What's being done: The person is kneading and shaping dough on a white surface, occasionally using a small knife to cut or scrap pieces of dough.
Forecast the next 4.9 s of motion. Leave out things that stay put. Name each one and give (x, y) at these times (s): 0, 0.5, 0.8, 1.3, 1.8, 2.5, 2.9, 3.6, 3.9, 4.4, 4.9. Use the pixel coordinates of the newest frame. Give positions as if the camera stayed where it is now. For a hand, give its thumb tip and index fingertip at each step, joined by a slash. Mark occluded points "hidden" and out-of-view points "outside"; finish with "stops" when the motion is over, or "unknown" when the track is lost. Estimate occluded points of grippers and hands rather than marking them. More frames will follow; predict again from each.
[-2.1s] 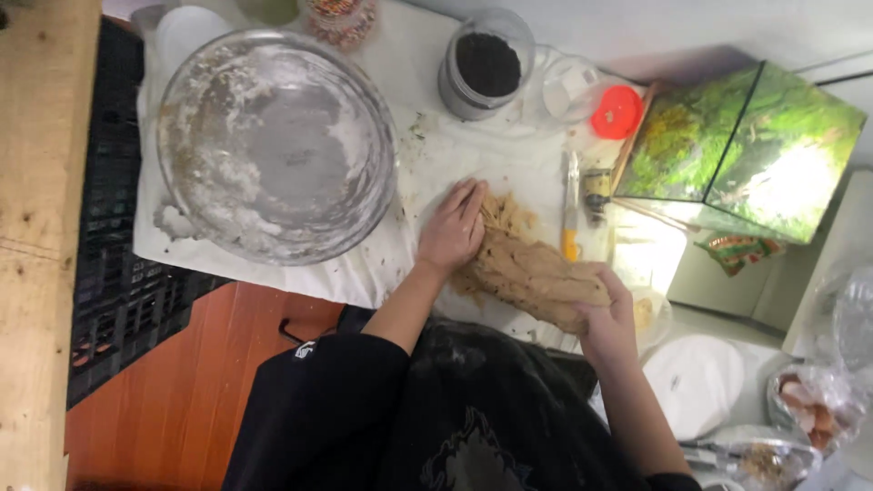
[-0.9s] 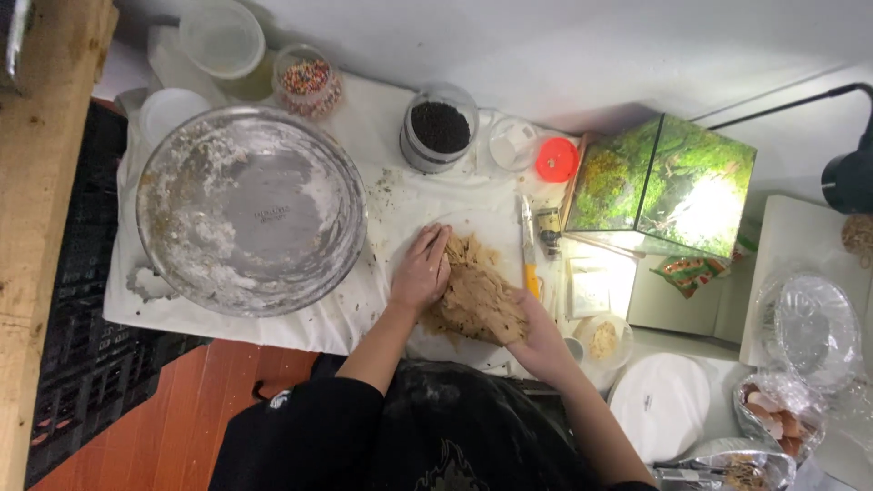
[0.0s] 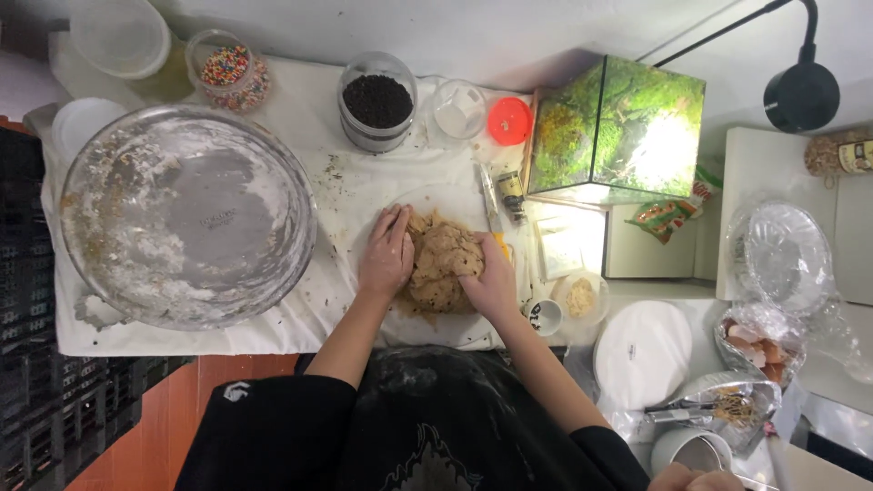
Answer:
left hand: (406, 234)/(405, 206) (406, 234)/(405, 204) (405, 236)/(405, 205) (444, 232)/(447, 195) (450, 243)/(448, 235) (452, 224)/(459, 198) (457, 237)/(466, 221) (424, 286)/(413, 215) (424, 317)/(407, 224) (433, 316)/(420, 232) (435, 316)/(406, 232)
right hand: (463, 270)/(473, 237) (472, 327)/(453, 277) (489, 332)/(472, 272) (441, 254)/(451, 233) (501, 311)/(472, 243) (431, 279)/(443, 248) (440, 315)/(440, 283) (464, 318)/(486, 239) (446, 301)/(469, 242) (488, 310)/(486, 282) (460, 293)/(446, 241)

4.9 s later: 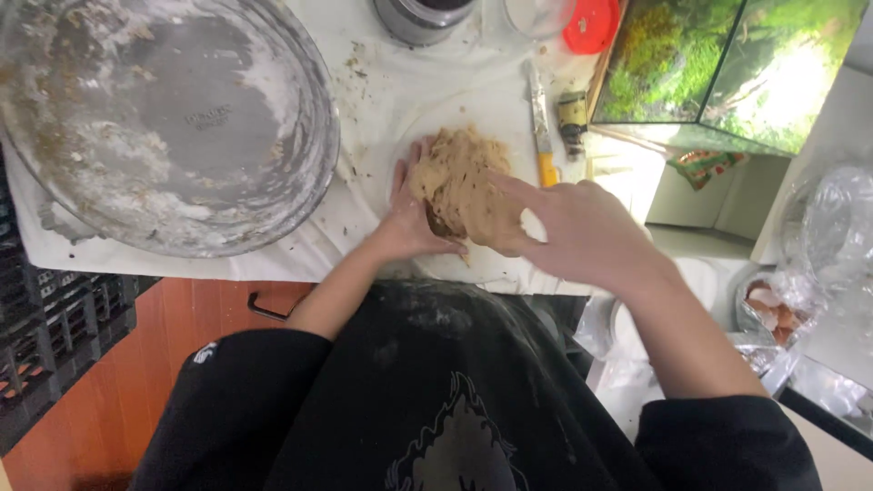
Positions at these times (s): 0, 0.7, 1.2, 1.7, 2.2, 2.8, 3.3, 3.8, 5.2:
large lump of cookie dough: (468, 191) (452, 195) (470, 205) (489, 198) (473, 200) (441, 195) (388, 178) (113, 259) (199, 70)
round white cutting board: (464, 170) (464, 170) (464, 170) (464, 170) (464, 170) (496, 186) (499, 178) (495, 172) (489, 183)
left hand: (462, 252)/(444, 152) (460, 233)/(440, 167) (462, 227)/(435, 185) (455, 247)/(463, 183) (470, 244)/(471, 180) (429, 208)/(443, 180) (388, 228)/(386, 179) (349, 259)/(293, 137) (226, 44)/outside
right hand: (507, 234)/(499, 169) (455, 217)/(477, 157) (492, 206)/(478, 203) (548, 192)/(515, 184) (531, 226)/(540, 169) (469, 178)/(485, 144) (484, 168)/(495, 124) (492, 167)/(497, 123) (473, 177)/(490, 132)

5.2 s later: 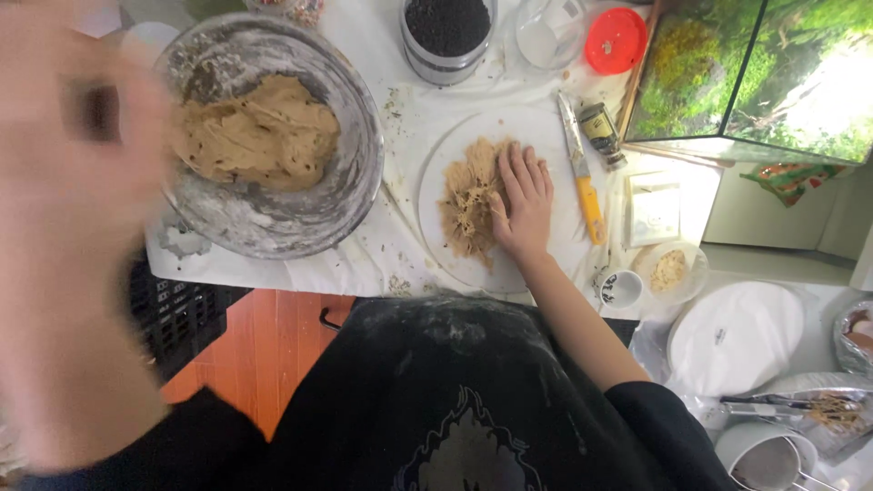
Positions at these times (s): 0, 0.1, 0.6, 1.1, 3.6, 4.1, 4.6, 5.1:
small piece of dough: (471, 199) (471, 199) (471, 199) (471, 199) (471, 199) (471, 199) (471, 199) (514, 179)
left hand: (248, 110)/(218, 39) (280, 107)/(254, 51) (428, 180)/(435, 127) (482, 173)/(497, 139) unknown
right hand: (490, 192)/(503, 149) (496, 193)/(507, 151) (495, 181)/(507, 130) (477, 236)/(482, 190) (501, 220)/(499, 186) (501, 220)/(497, 185) (504, 217)/(497, 186) (541, 216)/(537, 180)

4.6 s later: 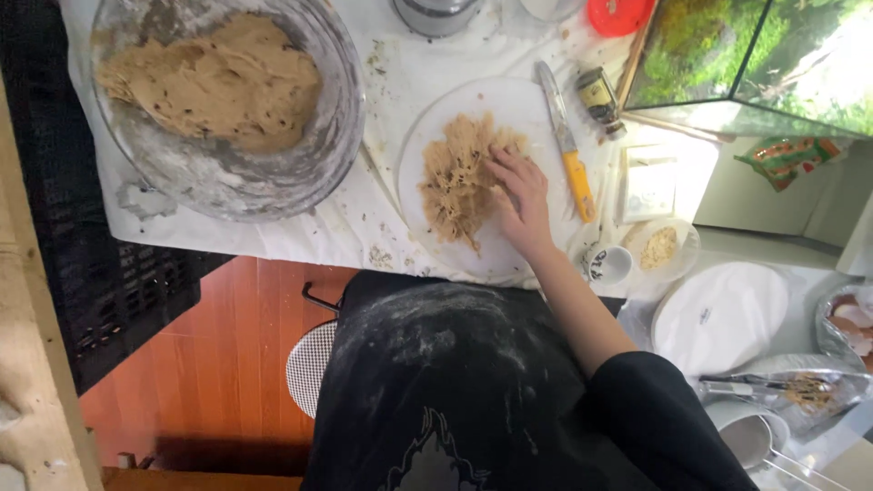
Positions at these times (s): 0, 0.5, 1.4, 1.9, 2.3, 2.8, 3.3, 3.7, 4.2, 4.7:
small piece of dough: (460, 177) (496, 157) (481, 141) (460, 136) (463, 161) (474, 132) (477, 145) (468, 132) (486, 164) (460, 166)
round white cutting board: (488, 175) (488, 175) (488, 175) (488, 175) (488, 175) (507, 149) (498, 153) (510, 146) (503, 164) (495, 164)
left hand: (123, 423)/(126, 390) (484, 207)/(486, 164) (466, 177)/(482, 138) (445, 222)/(459, 190) (452, 191)/(474, 147) (462, 196)/(468, 139) (459, 192)/(468, 140) (448, 177)/(445, 123) (476, 193)/(491, 150) (507, 185)/(503, 176)
right hand: (495, 198)/(490, 165) (532, 199)/(531, 160) (471, 218)/(496, 177) (462, 189)/(477, 141) (433, 223)/(480, 148) (465, 179)/(472, 161) (518, 164)/(518, 139) (446, 185)/(468, 133) (564, 168)/(559, 142) (567, 185)/(577, 151)

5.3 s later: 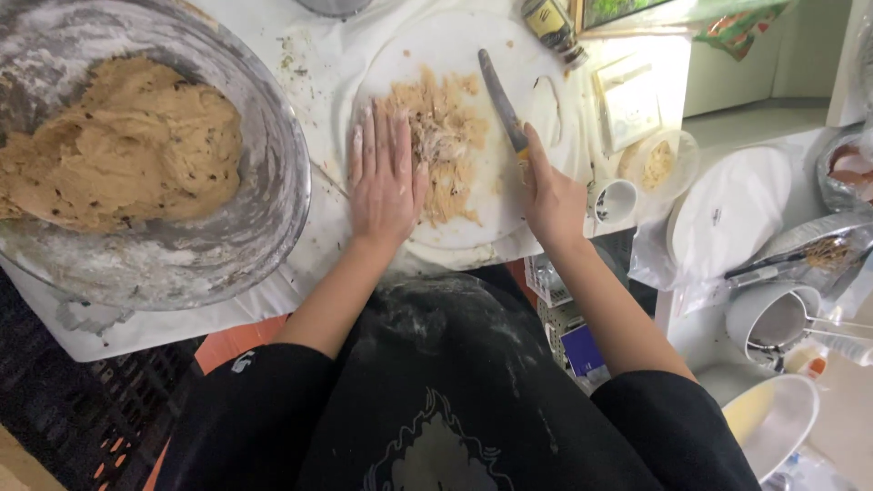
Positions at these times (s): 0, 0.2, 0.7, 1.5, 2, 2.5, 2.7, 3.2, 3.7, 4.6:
small piece of dough: (436, 139) (436, 139) (442, 146) (472, 182) (478, 135) (494, 131) stops
yellow-handled knife: (510, 123) (501, 144) (482, 184) (494, 192) (497, 187) (504, 205) (477, 217) (537, 155) (510, 195) (555, 135)
round white cutting board: (464, 130) (463, 129) (463, 129) (472, 120) (447, 103) (451, 110) (444, 111) (443, 106) (436, 105) (446, 111)
left hand: (423, 168)/(397, 114) (424, 165)/(399, 109) (430, 173)/(393, 127) (470, 143)/(483, 94) (449, 124)/(424, 80) (440, 124)/(435, 70) (444, 138)/(424, 88) (416, 145)/(407, 93) (417, 156)/(390, 105) (432, 176)/(413, 120)
right hand: (526, 171)/(529, 129) (520, 194)/(522, 153) (501, 243)/(508, 190) (503, 252)/(510, 213) (500, 242)/(510, 204) (492, 258)/(507, 223) (472, 262)/(485, 220) (526, 213)/(537, 175) (506, 250)/(516, 209) (550, 197)/(558, 159)

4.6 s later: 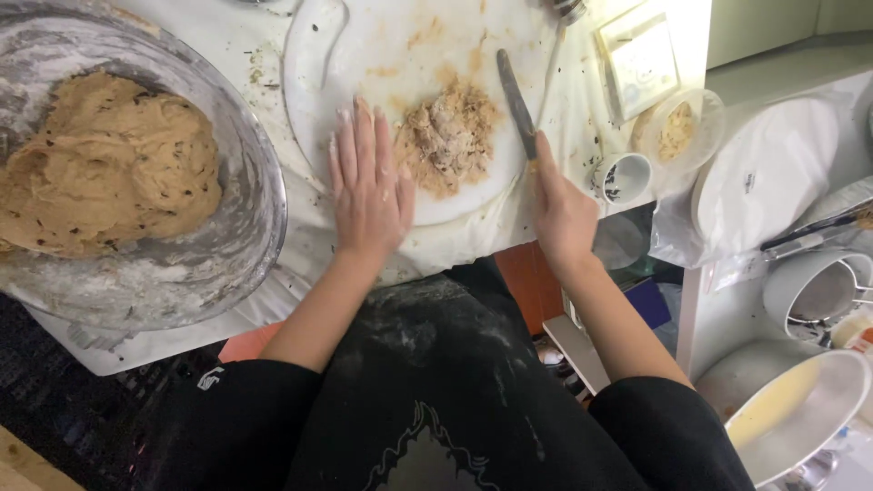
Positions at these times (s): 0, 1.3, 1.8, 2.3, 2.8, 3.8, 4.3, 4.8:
small piece of dough: (446, 134) (385, 135) (373, 144) (396, 109) (325, 69) (414, 48) (401, 59) (386, 72)
yellow-handled knife: (522, 123) hidden (524, 129) (484, 111) (488, 117) (535, 151) (531, 166) (525, 172)
round white cutting board: (416, 98) (391, 98) stops
left hand: (404, 172)/(376, 115) (402, 158)/(322, 94) (402, 152)/(369, 95) (430, 107)/(420, 112) (393, 154)/(380, 91) (404, 108)/(370, 55) outside (419, 81)/outside
right hand: (536, 182)/(540, 142) (485, 221)/(462, 178) (556, 194)/(547, 145) (517, 169)/(511, 123) (521, 175)/(515, 130) (560, 200)/(555, 161) (561, 214)/(553, 177) (551, 214)/(547, 176)

